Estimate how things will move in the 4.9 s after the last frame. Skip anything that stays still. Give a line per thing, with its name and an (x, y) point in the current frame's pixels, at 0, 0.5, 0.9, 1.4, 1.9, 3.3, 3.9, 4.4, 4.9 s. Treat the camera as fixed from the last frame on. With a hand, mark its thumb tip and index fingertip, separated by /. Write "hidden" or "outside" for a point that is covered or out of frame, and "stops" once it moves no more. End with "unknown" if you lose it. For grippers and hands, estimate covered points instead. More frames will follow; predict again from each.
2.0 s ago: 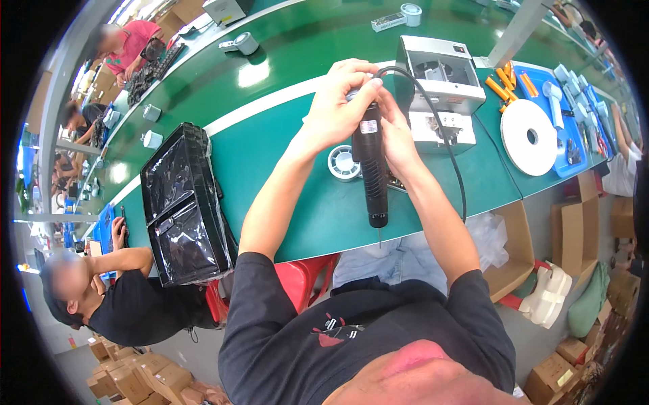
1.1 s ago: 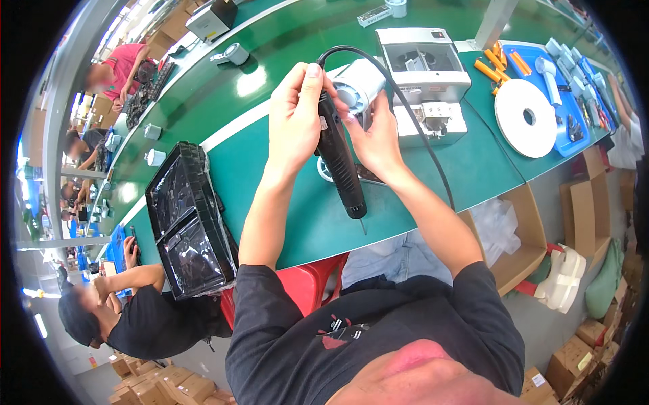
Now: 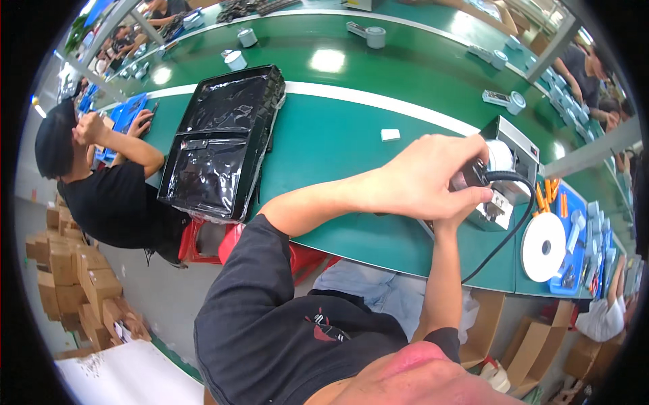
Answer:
black corded electric screwdriver: (469, 179) (476, 175) (436, 105) (436, 109) (436, 94) (434, 99) (427, 102) (429, 100) (434, 100)
light blue handheld fan: (499, 160) (514, 148) (491, 90) (471, 97) (468, 92) (468, 92) (472, 92) (476, 100) (476, 100)
left hand: (484, 196)/(480, 167) (489, 189)/(485, 149) (461, 115)/(455, 93) (468, 126)/(453, 110) (470, 107)/(447, 89) (453, 110)/(446, 91) (443, 111)/(445, 86) (448, 113)/(447, 96) (453, 119)/(449, 99)
right hand: (452, 166)/(470, 156) (462, 154)/(477, 150) (470, 100)/(485, 95) (459, 115)/(468, 92) (456, 110)/(465, 90) (461, 112)/(475, 98) (469, 110)/(480, 97) (469, 116)/(480, 98) (460, 114)/(473, 92)

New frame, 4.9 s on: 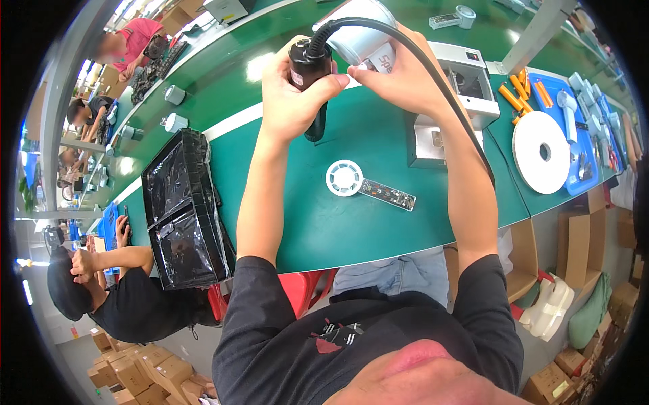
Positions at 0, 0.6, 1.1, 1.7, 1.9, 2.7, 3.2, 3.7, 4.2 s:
black corded electric screwdriver: (311, 76) (316, 76) (313, 77) (314, 76) (314, 76) (325, 72) (328, 72) (324, 71) (319, 76)
light blue handheld fan: (366, 42) (373, 40) (376, 39) (373, 39) (377, 38) (381, 35) (378, 36) stops
left hand: (345, 81)/(328, 64) (361, 78)/(339, 65) (361, 77)/(340, 62) (361, 77)/(339, 63) (362, 81)/(343, 68) (356, 79)/(343, 65) (353, 80)/(337, 71) (351, 80)/(336, 64) (361, 91)/(353, 63)
right hand: (356, 68)/(359, 35) (363, 65)/(361, 35) (366, 66)/(362, 38) (363, 64)/(358, 38) (366, 65)/(361, 38) (360, 66)/(365, 45) (357, 70)/(365, 44) (353, 67)/(360, 47) (358, 72)/(367, 50)

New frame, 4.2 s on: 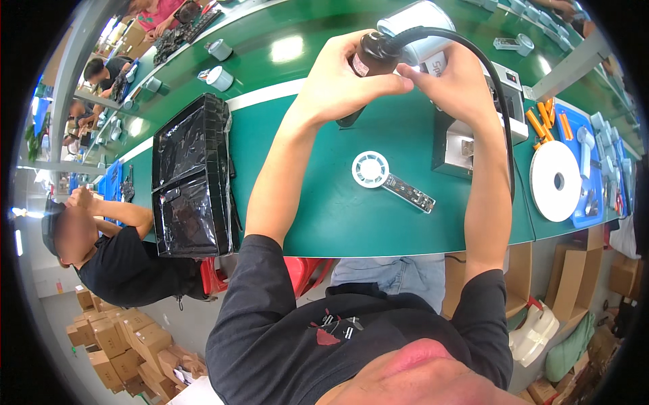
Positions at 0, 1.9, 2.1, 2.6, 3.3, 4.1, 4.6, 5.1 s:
black corded electric screwdriver: (368, 64) (366, 67) (366, 67) (366, 64) (364, 70) (362, 78) (366, 78) (371, 85)
left hand: (408, 87)/(403, 59) (400, 79)/(384, 37) (397, 75)/(384, 38) (396, 71)/(371, 24) (398, 90)/(386, 67) (372, 114)/(372, 89) (366, 117)/(373, 97) (369, 120)/(379, 89)
right hand: (402, 68)/(414, 50) (400, 64)/(411, 42) (401, 65)/(412, 44) (401, 66)/(414, 46) (401, 66)/(414, 49) (400, 64)/(409, 44) (411, 62)/(414, 29) (418, 60)/(414, 32)

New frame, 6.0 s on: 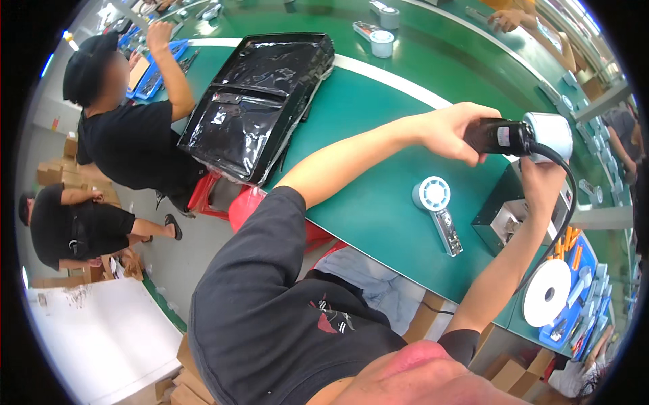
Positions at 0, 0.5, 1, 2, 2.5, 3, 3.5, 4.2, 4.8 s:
black corded electric screwdriver: (494, 137) (490, 136) (487, 134) (476, 127) (477, 129) (481, 131) stops
light blue handheld fan: (546, 143) (542, 139) (540, 137) (531, 131) stops
left hand: (474, 165)/(498, 145) (486, 170)/(501, 144) (485, 170)/(486, 151) (470, 161)/(468, 147) (471, 162)/(467, 150) (476, 166)/(473, 153) (483, 163)/(484, 150) (479, 167)/(481, 149) (478, 170)/(489, 146)

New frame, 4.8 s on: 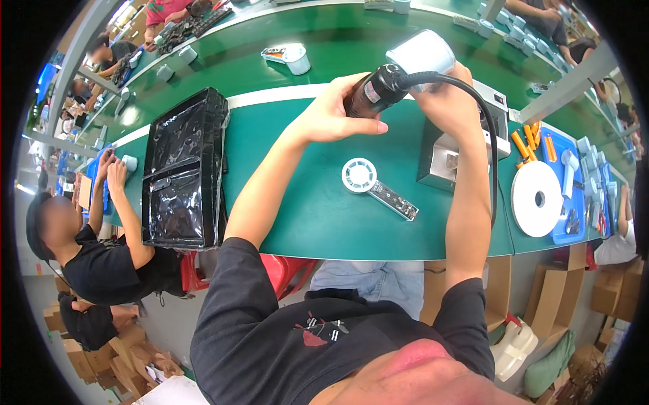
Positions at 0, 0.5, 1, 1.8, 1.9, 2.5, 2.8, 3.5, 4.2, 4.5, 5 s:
black corded electric screwdriver: (372, 94) (373, 94) (372, 90) (374, 92) (375, 92) (376, 92) (376, 93) (374, 92) (360, 100) (352, 100) (351, 99)
light blue handheld fan: (424, 63) (425, 63) (424, 61) (425, 62) (424, 62) (422, 64) (422, 65) (420, 64) (405, 66) (397, 65) (397, 64)
left hand: (384, 132)/(384, 103) (385, 132)/(383, 105) (382, 131)/(384, 101) (385, 133)/(382, 107) (384, 133)/(383, 105) (382, 131)/(395, 98) (382, 132)/(392, 100) (381, 131)/(391, 100) (378, 128)/(387, 91) (371, 126)/(376, 95) (369, 128)/(372, 94)
right hand: (410, 81)/(415, 61) (411, 81)/(416, 61) (407, 80)/(414, 67) (415, 85)/(418, 75) (413, 85)/(417, 73) (399, 85)/(406, 65) (401, 89)/(406, 70) (405, 87)/(412, 69) (390, 89)/(404, 60) stops

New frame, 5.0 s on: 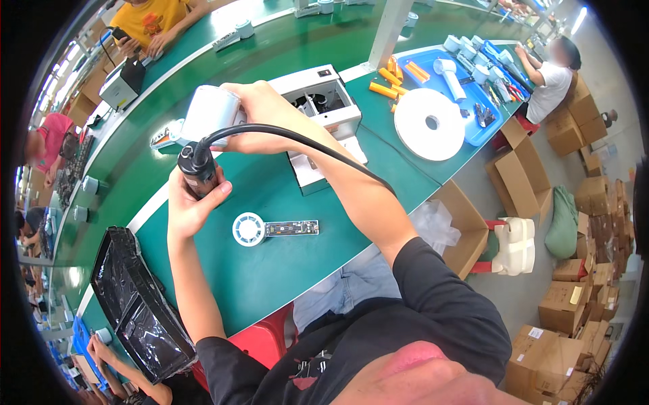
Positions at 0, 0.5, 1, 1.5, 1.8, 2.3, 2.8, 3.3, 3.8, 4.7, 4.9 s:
black corded electric screwdriver: (200, 174) (204, 174) (204, 170) (207, 168) (207, 168) (208, 168) (224, 158) stops
light blue handheld fan: (215, 116) (217, 116) (218, 114) (222, 110) (225, 108) (225, 108) (238, 97) (241, 95) (235, 100) (240, 95) (240, 95)
left hand: (228, 187)/(214, 156) (227, 184)/(218, 173) (231, 189)/(222, 157) (234, 192)/(222, 170) (234, 189)/(222, 156) (234, 188)/(224, 159) (245, 185)/(233, 168) (243, 180)/(236, 167) (242, 187)/(230, 160) (245, 186)/(233, 175) (244, 185)/(231, 175)
right hand: (219, 145)/(218, 112) (214, 143)/(219, 113) (217, 141)/(221, 112) (220, 138)/(222, 109) (229, 131)/(223, 102) (230, 129)/(224, 102) (232, 122)/(224, 96) stops

